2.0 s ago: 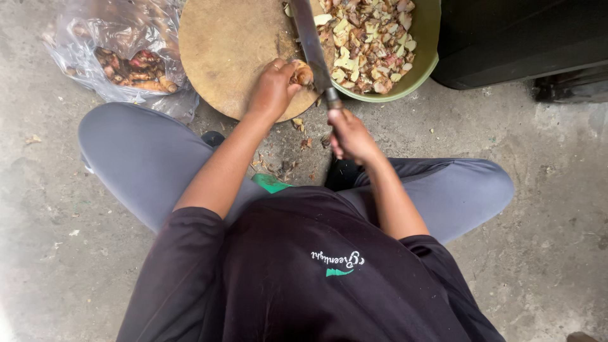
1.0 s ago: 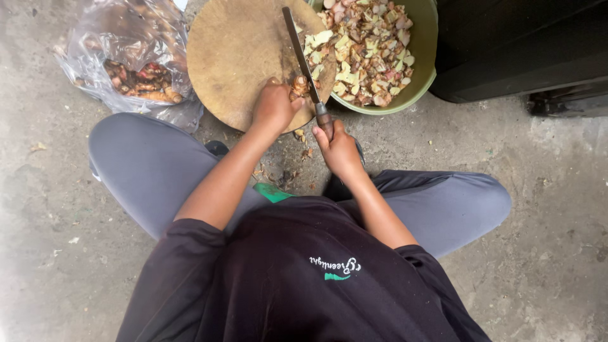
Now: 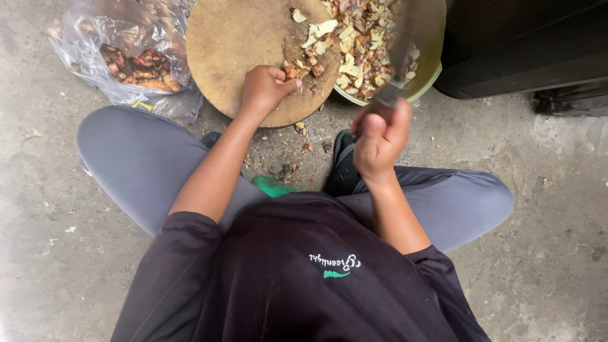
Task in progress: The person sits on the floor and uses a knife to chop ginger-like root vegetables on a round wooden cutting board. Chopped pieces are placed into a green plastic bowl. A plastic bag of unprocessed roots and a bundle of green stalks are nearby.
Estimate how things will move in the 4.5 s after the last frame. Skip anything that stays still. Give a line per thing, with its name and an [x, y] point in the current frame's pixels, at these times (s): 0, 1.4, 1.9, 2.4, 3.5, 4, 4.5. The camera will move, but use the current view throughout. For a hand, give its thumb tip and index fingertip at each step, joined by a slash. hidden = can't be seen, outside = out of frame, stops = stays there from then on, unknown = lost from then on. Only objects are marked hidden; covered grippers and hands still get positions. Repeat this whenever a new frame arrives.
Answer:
long knife with wooden handle: [399, 62] [313, 63] [406, 62] [317, 66] [326, 58] [314, 65] [306, 68]
knobby brown root: [295, 71] [299, 68] [300, 69] [297, 78] [310, 77] [308, 78] [305, 84]
left hand: [300, 85]/[288, 87] [296, 71]/[294, 70] [299, 77]/[297, 75] [295, 85]/[294, 76] [300, 83]/[298, 76] [300, 82]/[298, 80] [302, 85]/[300, 83]
right hand: [373, 121]/[374, 100] [323, 121]/[334, 112] [350, 116]/[349, 111] [328, 115]/[332, 121] [339, 106]/[344, 108] [329, 113]/[339, 118] [330, 111]/[339, 108]

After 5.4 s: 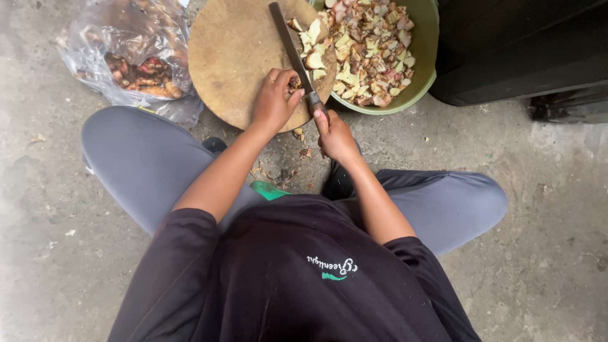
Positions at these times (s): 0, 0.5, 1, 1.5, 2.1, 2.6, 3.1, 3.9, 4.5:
long knife with wooden handle: [301, 71] [298, 76] [401, 43] [275, 86] [307, 63] [305, 68] [443, 50] outside outside
pale yellow root chunk: hidden hidden [311, 28] [239, 43] [299, 76] [300, 76] hidden hidden hidden
left hand: [300, 96]/[295, 78] [290, 81]/[283, 75] [315, 60]/[315, 42] [245, 47]/[230, 48] [293, 82]/[293, 73] [295, 81]/[289, 72] [325, 77]/[310, 25] [341, 104]/[335, 53] [342, 86]/[323, 42]
right hand: [318, 114]/[323, 124] [323, 103]/[311, 124] [393, 99]/[368, 102] [302, 127]/[309, 130] [317, 111]/[328, 114] [321, 111]/[333, 114] [457, 116]/[430, 120] [472, 64]/[428, 72] [419, 62]/[389, 75]

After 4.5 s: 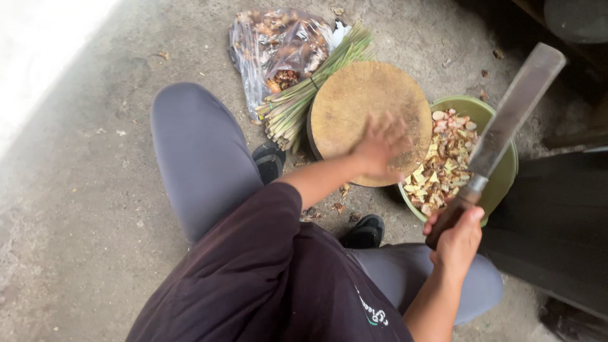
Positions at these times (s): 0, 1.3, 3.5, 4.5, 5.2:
long knife with wooden handle: [492, 147] [394, 146] [388, 149] [381, 163] [379, 160]
branched orange-brown root: hidden hidden hidden [289, 98] [354, 115]
left hand: [404, 181]/[411, 140] [290, 110]/[282, 80] [290, 90]/[282, 90] [285, 87]/[286, 96] [333, 146]/[336, 109]
right hand: [483, 209]/[449, 201] [374, 194]/[397, 190] [533, 237]/[583, 234] [365, 217]/[383, 207] [358, 198]/[363, 199]

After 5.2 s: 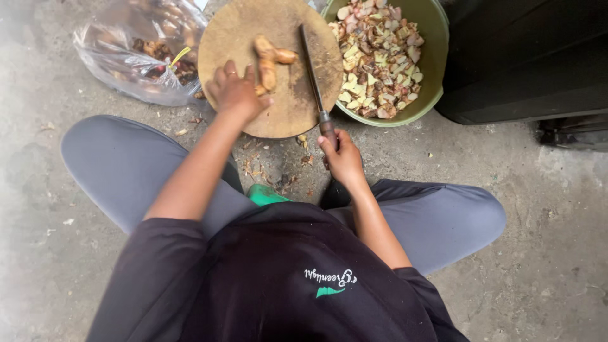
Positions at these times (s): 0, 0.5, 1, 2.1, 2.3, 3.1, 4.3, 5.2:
long knife with wooden handle: [316, 90] [319, 91] [340, 72] [340, 72] [401, 56] [347, 73] [339, 73] [345, 77]
branched orange-brown root: [268, 63] [280, 64] [309, 83] [323, 82] [322, 83] [321, 71] [315, 76] [319, 73]
left hand: [269, 105]/[248, 67] [275, 87]/[265, 69] [314, 111]/[300, 94] [317, 112]/[308, 88] [317, 111]/[308, 89] [307, 72]/[310, 86] [308, 91]/[302, 89] [315, 81]/[308, 71]
right hand: [319, 138]/[326, 135] [328, 136]/[327, 135] [345, 119]/[352, 120] [355, 106]/[351, 123] [375, 103]/[367, 104] [352, 113]/[348, 123] [351, 111]/[352, 114] [355, 119]/[344, 126]

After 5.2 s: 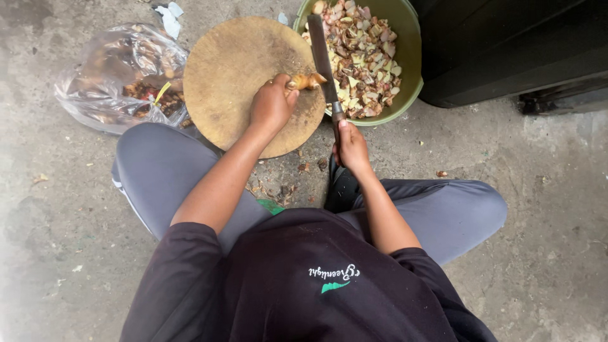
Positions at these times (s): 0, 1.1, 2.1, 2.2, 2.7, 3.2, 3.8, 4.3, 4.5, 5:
long knife with wooden handle: [327, 81] [314, 85] [308, 90] [307, 84] [311, 82] [307, 84] [303, 84] [302, 87] [314, 73] [317, 79]
branched orange-brown root: [302, 82] [304, 94] [302, 99] [302, 94] [306, 93] [303, 94] [303, 98] [302, 100] [302, 99] [302, 95]
left hand: [299, 90]/[291, 82] [306, 110]/[298, 98] [295, 109]/[296, 94] [296, 110]/[294, 101] [301, 104]/[299, 101] [301, 103]/[298, 101] [298, 106]/[297, 101] [298, 107]/[296, 102] [296, 106]/[295, 103] [292, 94]/[296, 84]
right hand: [343, 121]/[334, 129] [328, 122]/[336, 124] [328, 123]/[335, 122] [328, 120]/[336, 124] [330, 119]/[338, 122] [330, 119]/[336, 124] [329, 121]/[335, 126] [327, 126]/[335, 133] [337, 124]/[339, 128] [333, 124]/[329, 134]

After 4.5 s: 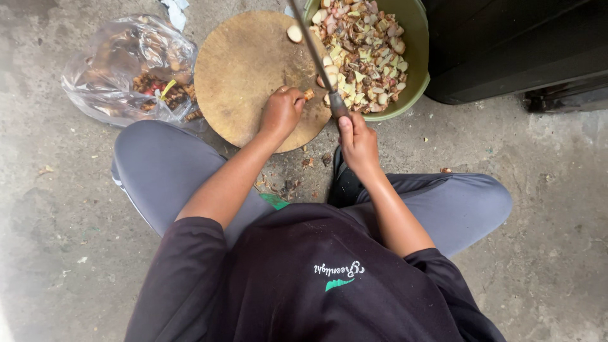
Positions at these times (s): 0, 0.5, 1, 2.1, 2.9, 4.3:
long knife with wooden handle: [321, 68] [323, 75] [366, 65] [321, 82] [319, 73] [333, 67]
stubby pale striped root: hidden hidden hidden hidden [287, 67] [317, 91]
left hand: [302, 101]/[301, 98] [298, 89]/[303, 79] [171, 26]/[132, 16] [223, 100]/[217, 99] [281, 64]/[274, 50] [312, 96]/[308, 83]
right hand: [343, 121]/[345, 124] [339, 120]/[334, 130] [372, 102]/[371, 111] [340, 123]/[346, 110] [332, 113]/[333, 106] [356, 113]/[352, 119]

